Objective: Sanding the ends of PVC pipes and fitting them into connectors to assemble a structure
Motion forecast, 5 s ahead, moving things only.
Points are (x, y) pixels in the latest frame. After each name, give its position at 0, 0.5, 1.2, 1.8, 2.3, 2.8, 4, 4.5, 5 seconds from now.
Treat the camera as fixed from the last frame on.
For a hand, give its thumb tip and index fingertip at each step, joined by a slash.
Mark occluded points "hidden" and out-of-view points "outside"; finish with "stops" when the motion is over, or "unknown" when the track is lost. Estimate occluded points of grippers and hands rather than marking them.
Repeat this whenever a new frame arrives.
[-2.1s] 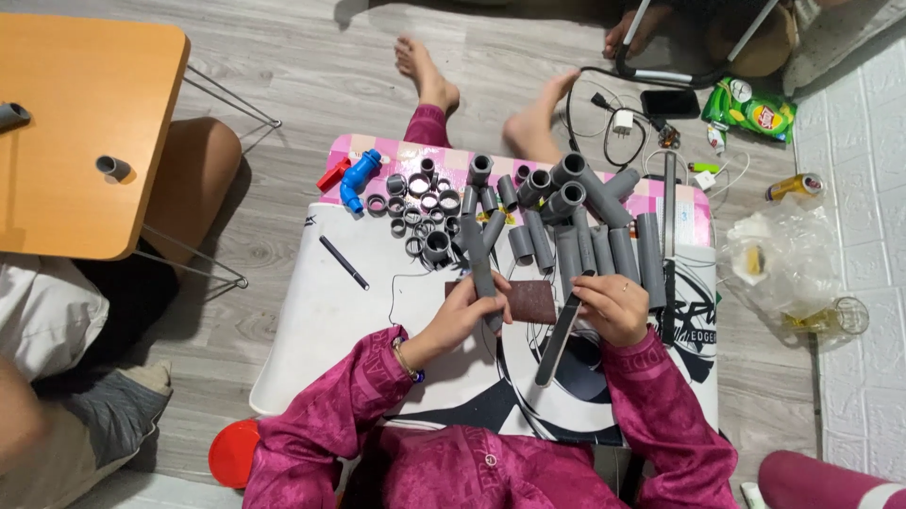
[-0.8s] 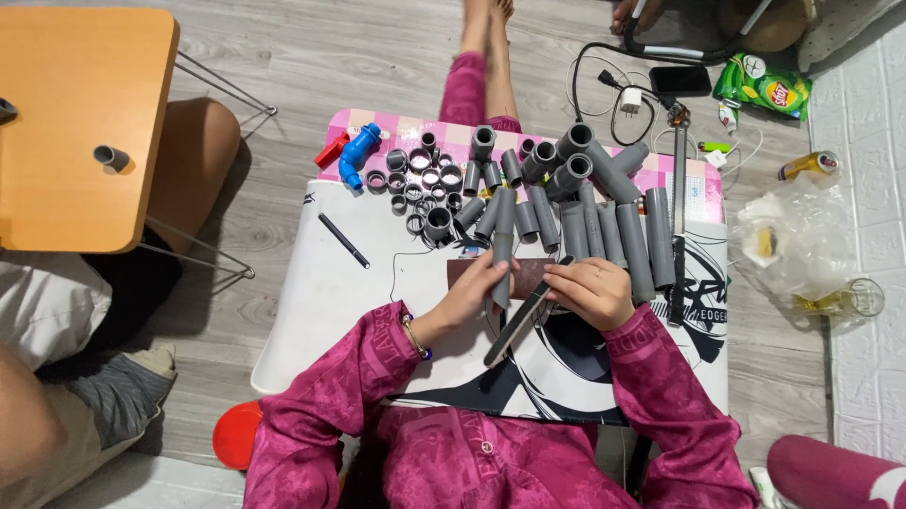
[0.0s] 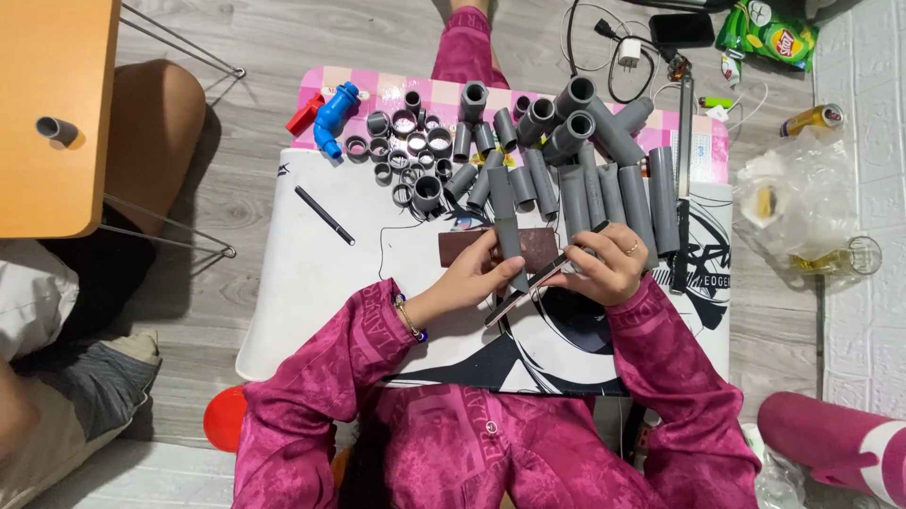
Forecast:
long black sanding file: (546, 273) (547, 270) (582, 254) (651, 236) (555, 272) (561, 264) (572, 263) (566, 256) (564, 255)
left hand: (518, 259)/(518, 253) (515, 255)/(514, 242) (518, 263)/(514, 235) (516, 261)/(516, 242) (521, 266)/(521, 247) (519, 268)/(513, 253) stops
right hand: (543, 272)/(566, 247) (557, 263)/(580, 244) (583, 257)/(603, 233) (650, 240)/(675, 209) (555, 271)/(569, 240) (565, 262)/(578, 234) (573, 267)/(592, 235) (562, 258)/(581, 225) (561, 259)/(581, 224)

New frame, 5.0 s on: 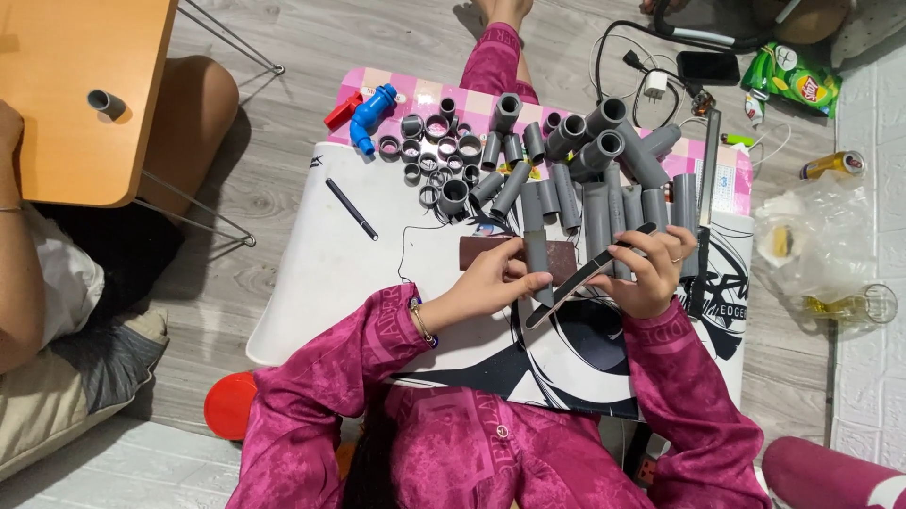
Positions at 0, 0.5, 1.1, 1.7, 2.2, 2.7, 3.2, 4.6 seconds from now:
long black sanding file: (587, 271) (587, 273) (575, 287) (573, 286) (587, 279) (590, 272) (568, 292) (606, 272)
left hand: (547, 278)/(535, 265) (547, 284)/(535, 267) (549, 280)/(537, 264) (549, 278)/(537, 263) (547, 280)/(539, 261) (546, 277)/(536, 260) (545, 275)/(537, 255) (538, 263)/(530, 245)
right hand: (584, 275)/(607, 244) (583, 277)/(603, 242) (573, 290)/(590, 263) (571, 288)/(592, 257) (589, 282)/(609, 249) (585, 277)/(607, 242) (566, 294)/(582, 261) (606, 274)/(628, 242)

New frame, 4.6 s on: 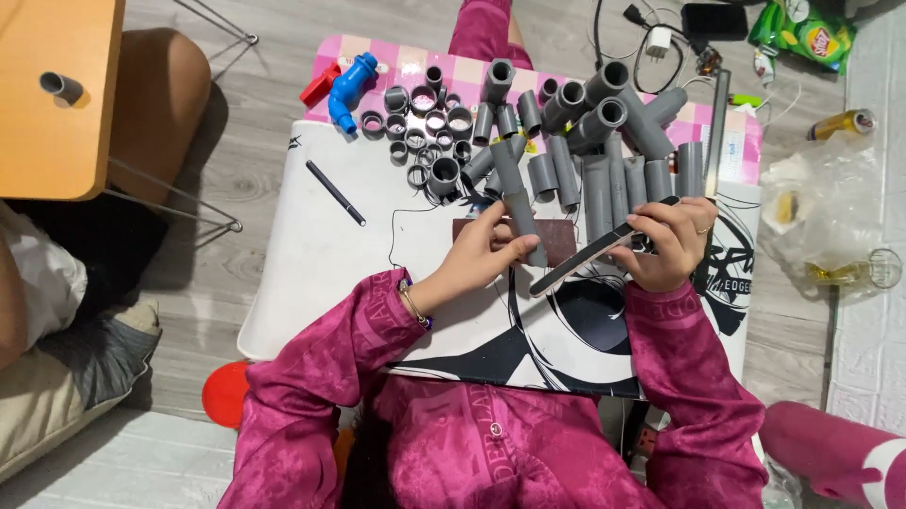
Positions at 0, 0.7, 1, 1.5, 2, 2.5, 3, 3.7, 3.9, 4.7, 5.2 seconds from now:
long black sanding file: (602, 246) (583, 267) (573, 263) (582, 253) (572, 254) (569, 258) (563, 259) (558, 266) (570, 257) (575, 257) (570, 247)
left hand: (531, 239)/(523, 219) (523, 233)/(528, 212) (532, 240)/(538, 215) (540, 250)/(547, 207) (539, 248)/(541, 205) (533, 258)/(530, 218) (532, 262)/(528, 220) (531, 261)/(528, 222) (531, 258)/(527, 216) (535, 263)/(531, 223) (534, 245)/(524, 221)
right hand: (602, 248)/(625, 213) (581, 274)/(595, 236) (566, 272)/(584, 237) (591, 248)/(599, 228) (589, 247)/(593, 231) (580, 241)/(597, 229) (576, 249)/(596, 235) (572, 254)/(591, 240) (584, 244)/(606, 231) (588, 243)/(611, 230) (588, 237)/(602, 220)

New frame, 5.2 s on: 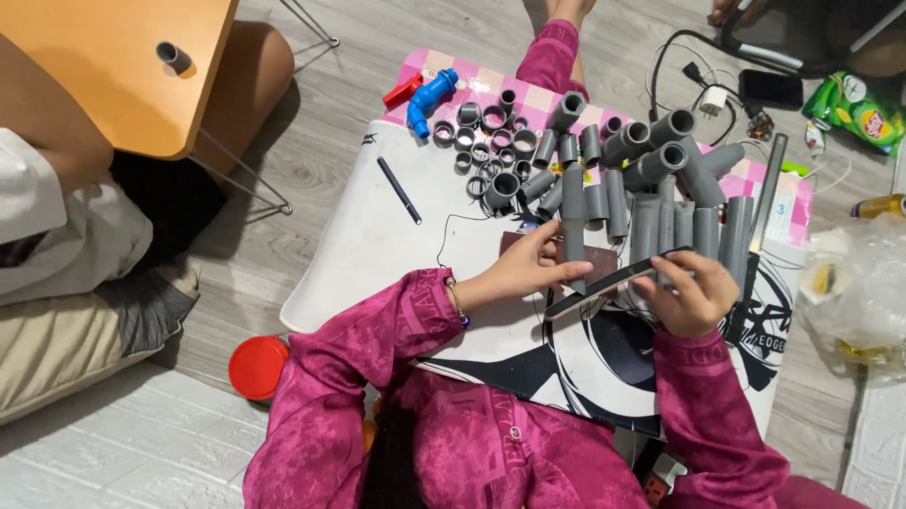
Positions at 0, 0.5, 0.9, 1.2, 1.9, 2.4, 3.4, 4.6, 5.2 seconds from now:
gray PVC pipe with sleeve connector: (573, 230) (577, 231) (573, 232) (572, 231) (572, 224) (579, 224) (593, 224) (580, 222) (572, 221)
long black sanding file: (619, 277) (622, 272) (636, 270) (626, 275) (646, 265) (704, 215) (634, 263) (603, 276) (631, 266)
left hand: (588, 268)/(579, 244) (586, 269)/(580, 242) (585, 269)/(578, 241) (584, 267)/(576, 242) (585, 261)/(576, 238) (420, 2)/outside (589, 268)/(590, 238) (578, 269)/(579, 241) (580, 260)/(576, 236)
right hand: (638, 271)/(655, 257) (645, 264)/(660, 250) (657, 264)/(677, 249) (652, 266)/(669, 253) (666, 255)/(686, 258) (710, 235)/(726, 253) (660, 259)/(651, 260) (625, 264)/(637, 269) (657, 259)/(672, 252)

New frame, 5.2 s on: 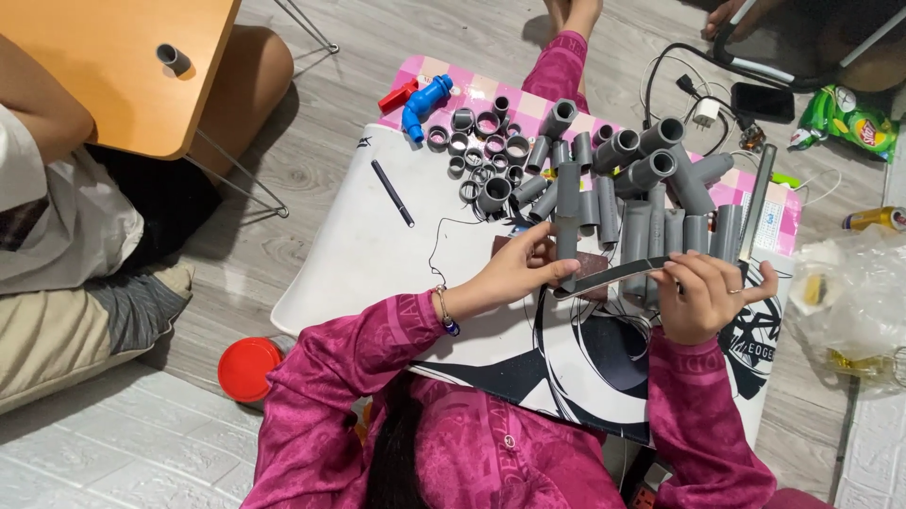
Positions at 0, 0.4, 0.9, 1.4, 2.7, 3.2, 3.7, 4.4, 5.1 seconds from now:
long black sanding file: (626, 270) (633, 268) (637, 269) (593, 285) (609, 289) (627, 282) (597, 289) (607, 297) (641, 276)
left hand: (575, 263)/(572, 240) (578, 266)/(576, 240) (585, 271)/(583, 247) (580, 269)/(579, 243) (583, 277)/(589, 251) (582, 276)/(588, 246) (580, 271)/(584, 240) (579, 275)/(573, 247) (581, 281)/(571, 252)
right hand: (651, 263)/(666, 256) (647, 264)/(663, 256) (651, 264)/(662, 258) (609, 276)/(617, 273) (630, 284)/(634, 276) (643, 277)/(651, 268) (612, 285)/(618, 280) (617, 294)/(623, 281) (654, 278)/(663, 264)

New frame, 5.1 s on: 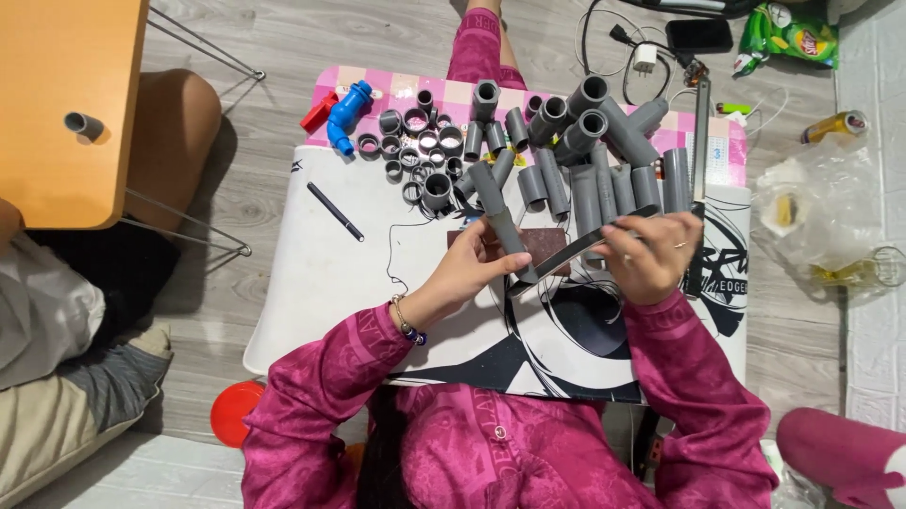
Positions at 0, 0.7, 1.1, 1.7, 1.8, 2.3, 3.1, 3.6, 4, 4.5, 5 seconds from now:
gray PVC pipe with sleeve connector: (503, 222) (505, 217) (507, 216) (512, 222) (511, 219) (500, 203) (505, 220) (514, 226) (490, 210) (498, 228) (497, 226)
long black sanding file: (582, 243) (593, 239) (586, 244) (569, 259) (647, 181) (569, 269) (564, 266) (549, 272) (556, 293) (559, 275) (540, 282)
left hand: (527, 260)/(515, 233) (528, 256)/(518, 227) (530, 258)/(520, 230) (535, 260)/(518, 246) (528, 260)/(511, 240) (507, 227)/(516, 195) (524, 253)/(530, 215) (535, 261)/(538, 227) (517, 237)/(517, 209) (529, 249)/(524, 231) (529, 249)/(524, 228)
right hand: (593, 242)/(600, 227) (606, 237)/(617, 220) (598, 240)/(608, 230) (588, 241)/(597, 236) (649, 210)/(656, 224) (595, 276)/(606, 262) (590, 252)/(590, 246) (577, 257)/(577, 242) (574, 265)/(581, 256) (581, 247)/(590, 230) (564, 259)/(575, 243)

